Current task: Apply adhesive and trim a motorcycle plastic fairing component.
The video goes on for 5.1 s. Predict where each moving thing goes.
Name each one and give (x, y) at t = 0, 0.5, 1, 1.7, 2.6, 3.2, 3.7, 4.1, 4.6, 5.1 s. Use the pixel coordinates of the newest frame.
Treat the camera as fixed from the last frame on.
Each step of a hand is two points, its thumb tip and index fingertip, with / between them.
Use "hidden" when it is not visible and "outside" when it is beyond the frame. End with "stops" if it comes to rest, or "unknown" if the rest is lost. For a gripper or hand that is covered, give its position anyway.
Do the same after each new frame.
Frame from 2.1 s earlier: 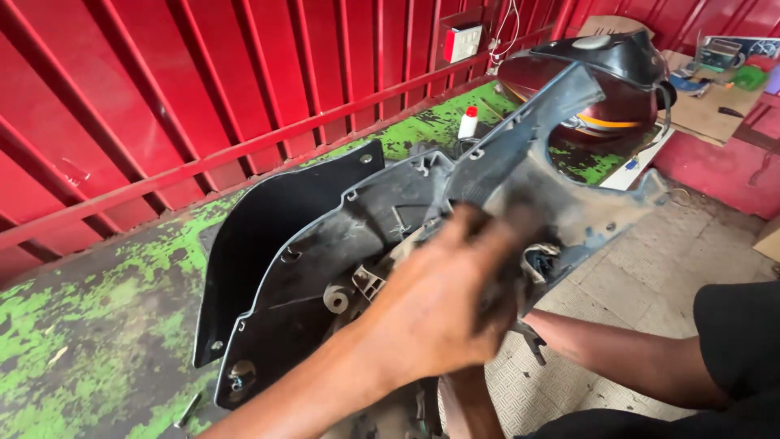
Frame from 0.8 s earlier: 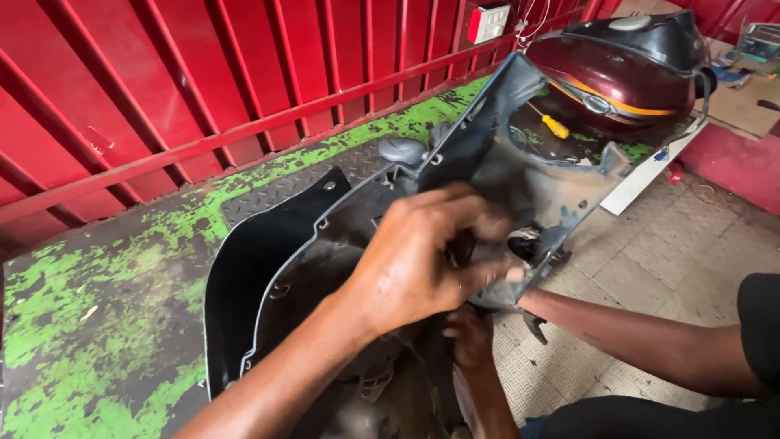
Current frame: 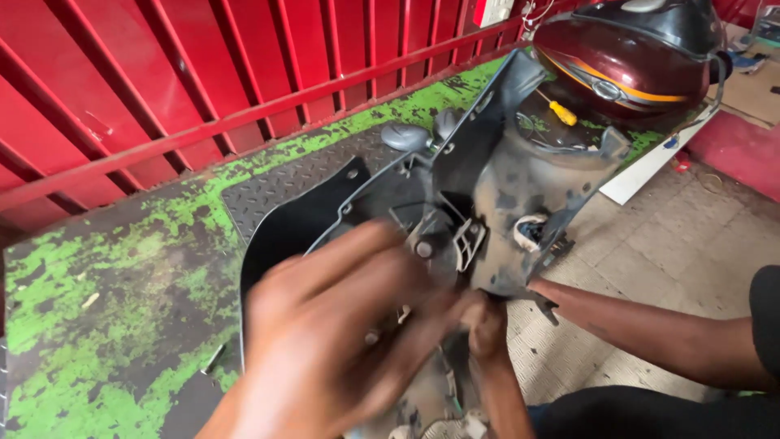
dark plastic motorcycle fairing with visor: (420, 268) (470, 260) (436, 236) (434, 234) (437, 228) (422, 227) (396, 246) (417, 243) (392, 252) (365, 244)
left hand: (460, 304)/(431, 300) (204, 417)/(163, 365) outside/(298, 415) outside/(308, 418) outside/(297, 397) outside/(295, 404) outside/(278, 394) outside/(267, 397) outside/(262, 388) (306, 414)/(263, 372)
right hand: (471, 306)/(468, 301) (521, 297)/(519, 290) (521, 282)/(512, 277) (506, 274)/(475, 256) (535, 264)/(492, 254) (515, 257)/(494, 247) (486, 263)/(477, 256) (509, 274)/(508, 282) (454, 292)/(460, 287) (395, 268)/(387, 268)

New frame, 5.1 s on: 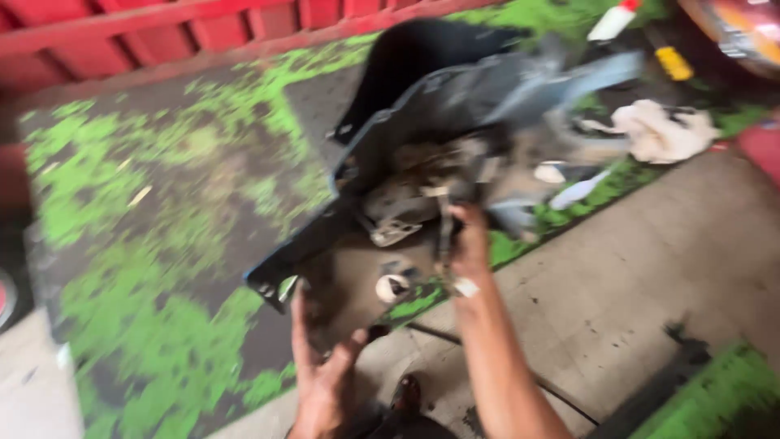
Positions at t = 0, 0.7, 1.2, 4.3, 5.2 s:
dark plastic motorcycle fairing with visor: (439, 171) (427, 149) (475, 112) (483, 99) (461, 103)
black-handled scissors: hidden (700, 94) hidden hidden (543, 139)
left hand: (362, 339)/(310, 288) (355, 278)/(313, 240) (455, 262)/(401, 229) (431, 204)/(392, 204) (420, 211)/(393, 209)
right hand: (456, 205)/(443, 202) (621, 242)/(622, 234) (558, 129)/(552, 128) (601, 308)/(581, 271) (467, 249)/(464, 210)

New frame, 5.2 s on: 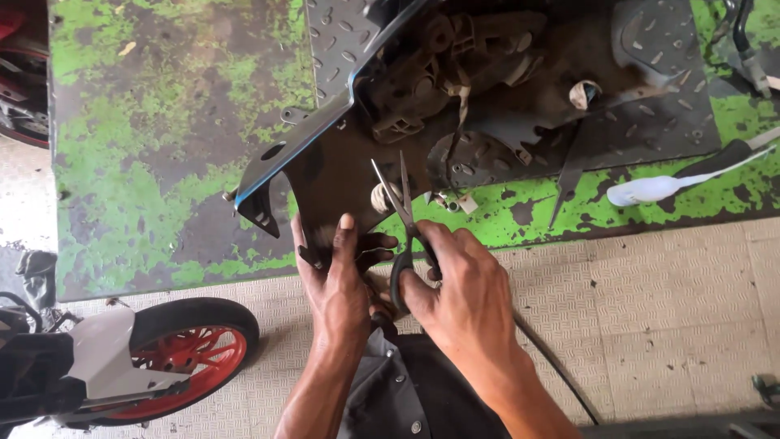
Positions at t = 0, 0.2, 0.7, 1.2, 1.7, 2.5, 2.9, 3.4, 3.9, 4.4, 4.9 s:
dark plastic motorcycle fairing with visor: (463, 73) (462, 84) (450, 92) (455, 93) (454, 94) (456, 103) (456, 105) (453, 101) (454, 103) (453, 107) (445, 114)
black-handled scissors: (408, 229) (406, 231) (406, 238) (434, 235) (404, 239) (436, 233) (409, 247) (405, 239) (476, 237) (445, 258) (425, 269)
left hand: (348, 218)/(333, 201) (347, 220)/(334, 204) (342, 221)/(327, 205) (346, 221)/(337, 205) (348, 222)/(347, 216) (347, 222)/(348, 213) (348, 223)/(351, 214) (355, 220)/(377, 220) (358, 219)/(379, 224) stops
right hand: (407, 273)/(425, 223) (401, 272)/(420, 225) (404, 268)/(413, 229) (435, 271)/(444, 227) (399, 273)/(415, 236) (440, 272)/(446, 233) (406, 280)/(423, 239) (399, 278)/(414, 237) (465, 281)/(458, 244) (447, 289)/(459, 263) (417, 307)/(428, 271)

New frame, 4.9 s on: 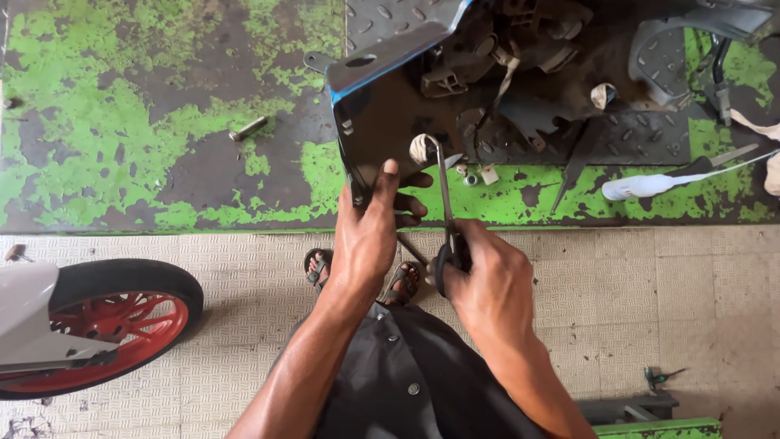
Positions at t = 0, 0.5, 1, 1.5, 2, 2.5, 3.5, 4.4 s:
dark plastic motorcycle fairing with visor: (512, 61) (516, 62) (516, 58) (512, 59) (523, 45) (516, 57) (518, 50) (526, 50)
black-handled scissors: (448, 222) (450, 221) (437, 199) (441, 186) (499, 205) (477, 206) (453, 189) (446, 192)
left hand: (392, 160)/(414, 170) (388, 158)/(407, 166) (389, 157)/(412, 164) (389, 159)/(405, 165) (394, 158)/(383, 151) (385, 169)/(360, 136) (389, 172)/(356, 130) (392, 170)/(359, 127)
right hand: (435, 259)/(452, 224) (427, 260)/(439, 235) (429, 228)/(440, 203) (428, 216)/(448, 186) (485, 252)/(475, 213) (520, 251)/(469, 237) (474, 233)/(445, 205) (462, 238)/(432, 212)

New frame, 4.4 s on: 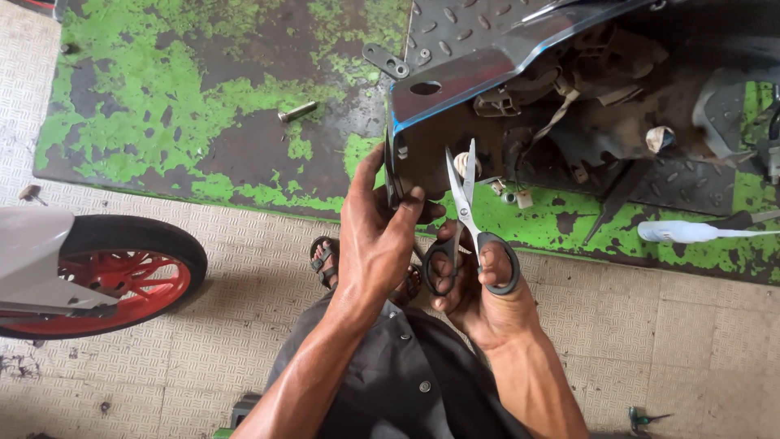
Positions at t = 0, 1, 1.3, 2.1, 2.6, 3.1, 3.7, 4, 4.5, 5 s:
dark plastic motorcycle fairing with visor: (570, 91) (581, 78) (581, 72) (573, 80) (580, 79) (585, 79) (583, 81) (584, 78) (578, 74) (548, 70)
black-handled scissors: (467, 219) (480, 234) (487, 238) (469, 208) (472, 207) (476, 203) (534, 212) (519, 208) (502, 176) (493, 167)
left hand: (417, 191)/(388, 142) (418, 187)/(390, 135) (416, 184)/(390, 133) (416, 184)/(389, 135) (411, 184)/(389, 134) (410, 184)/(395, 142) (410, 179)/(399, 140) (409, 179)/(399, 140) (411, 174)/(385, 118) (408, 176)/(382, 117)
right hand: (479, 270)/(449, 236) (484, 293)/(459, 250) (516, 310)/(462, 253) (490, 257)/(459, 225) (485, 251)/(468, 225) (493, 250)/(477, 226) (528, 278)/(498, 228) (510, 252)/(514, 205) (535, 205)/(529, 167) (535, 180)/(530, 164)

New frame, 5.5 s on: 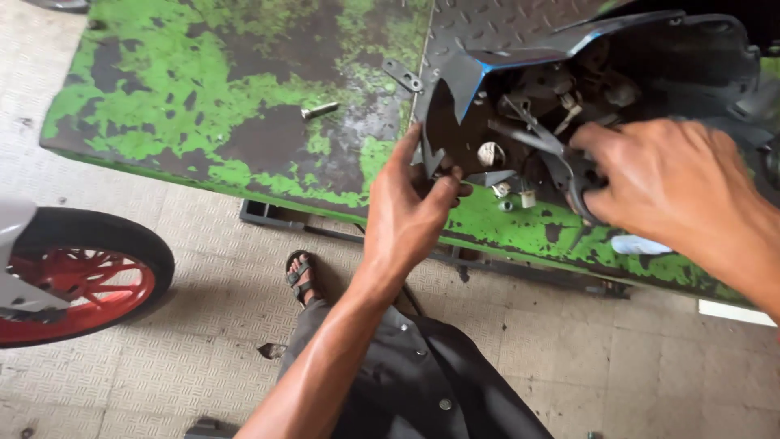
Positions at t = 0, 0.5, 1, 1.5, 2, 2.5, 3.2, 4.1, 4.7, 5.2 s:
dark plastic motorcycle fairing with visor: (575, 95) (579, 88) (592, 95) (590, 105) (585, 108) (584, 107) (591, 114) (583, 115) (582, 116) (583, 122)
black-handled scissors: (557, 149) (531, 165) (557, 186) (500, 204) (502, 201) (507, 196) (524, 190) (501, 196) (507, 189) (510, 194)
left hand: (450, 175)/(414, 119) (447, 170)/(420, 121) (430, 182)/(409, 139) (430, 188)/(411, 144) (429, 188)/(407, 145) (429, 184)/(409, 144) (434, 188)/(418, 144) (434, 188)/(420, 145) (436, 188)/(424, 157) (439, 188)/(426, 152)
right hand: (599, 185)/(580, 145) (580, 193)/(551, 154) (547, 222)/(542, 187) (513, 238)/(516, 213) (524, 235)/(522, 201) (542, 218)/(529, 193) (547, 226)/(540, 194) (551, 232)/(525, 193) (555, 213)/(529, 181) (541, 226)/(527, 193)

